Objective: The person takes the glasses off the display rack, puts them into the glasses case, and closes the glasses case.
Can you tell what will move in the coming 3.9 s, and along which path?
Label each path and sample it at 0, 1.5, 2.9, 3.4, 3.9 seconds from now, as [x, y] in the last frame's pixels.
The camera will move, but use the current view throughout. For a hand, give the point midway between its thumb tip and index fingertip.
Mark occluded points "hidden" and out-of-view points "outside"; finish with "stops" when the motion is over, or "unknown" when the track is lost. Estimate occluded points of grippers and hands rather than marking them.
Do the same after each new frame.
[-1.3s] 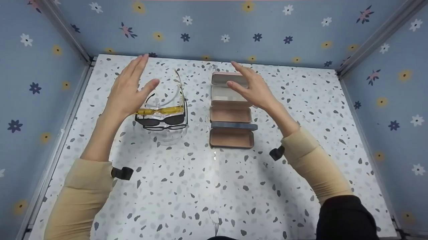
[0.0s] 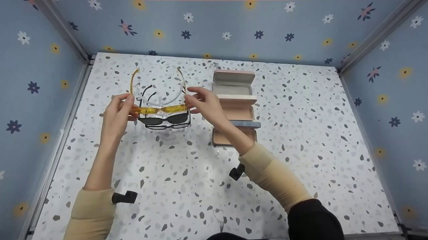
yellow-tinted glasses: [159, 110] [202, 105] [239, 116] stops
left hand: [129, 92] [166, 88] [211, 101] [210, 102] [212, 105]
right hand: [181, 90] [223, 85] [257, 104] stops

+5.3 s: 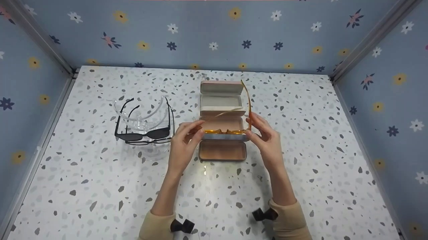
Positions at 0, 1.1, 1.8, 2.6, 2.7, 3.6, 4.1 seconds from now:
yellow-tinted glasses: [224, 132] [224, 132] [223, 132] [223, 132] [223, 132] [226, 142] [225, 151]
left hand: [200, 123] [200, 124] [199, 125] [197, 124] [198, 124] [200, 136] [201, 146]
right hand: [243, 119] [241, 121] [240, 123] [238, 126] [238, 127] [240, 134] [239, 143]

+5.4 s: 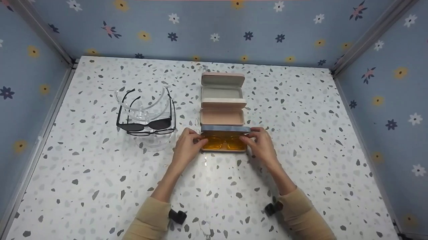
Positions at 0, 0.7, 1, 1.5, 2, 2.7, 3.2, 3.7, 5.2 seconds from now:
left hand: [201, 137] [201, 135] [197, 132] [198, 124] [201, 126] [201, 126] [200, 129] [200, 129] [200, 133]
right hand: [238, 135] [238, 135] [241, 134] [243, 125] [240, 125] [238, 128] [239, 131] [238, 132] [237, 137]

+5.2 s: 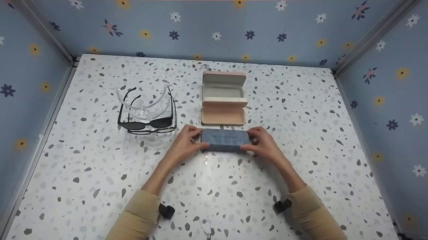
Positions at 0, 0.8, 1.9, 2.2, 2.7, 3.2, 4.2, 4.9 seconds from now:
dark sunglasses: [148, 124] [148, 124] [148, 124] [148, 124] [148, 124] [148, 124] [158, 133] [192, 139]
left hand: [201, 132] [200, 136] [133, 134] [113, 126] [113, 113] [119, 113] [128, 131] [170, 150]
right hand: [237, 137] [237, 136] [199, 117] [186, 114] [172, 112] [167, 112] [175, 113] [195, 110]

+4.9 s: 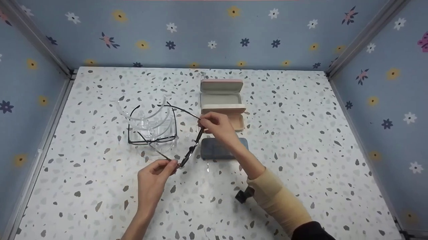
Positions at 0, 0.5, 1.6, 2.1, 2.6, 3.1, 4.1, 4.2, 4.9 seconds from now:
dark sunglasses: [193, 147] [208, 143] [221, 134] stops
left hand: [172, 159] [186, 155] [194, 128] [197, 124] [198, 126] stops
right hand: [195, 118] [212, 118] [237, 121] [239, 122] [238, 125] [239, 125] [238, 125] [239, 124] [240, 121]

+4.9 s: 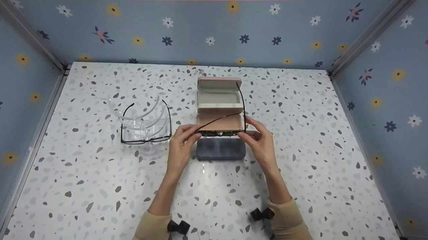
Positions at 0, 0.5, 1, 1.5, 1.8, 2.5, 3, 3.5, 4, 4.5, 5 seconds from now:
dark sunglasses: [219, 133] [220, 134] [219, 134] [219, 133] [221, 131] [220, 127] [222, 123] stops
left hand: [196, 126] [197, 127] [197, 127] [197, 126] [200, 123] [197, 116] [197, 114] stops
right hand: [237, 122] [236, 121] [234, 123] [232, 126] [235, 123] [235, 120] [235, 115] stops

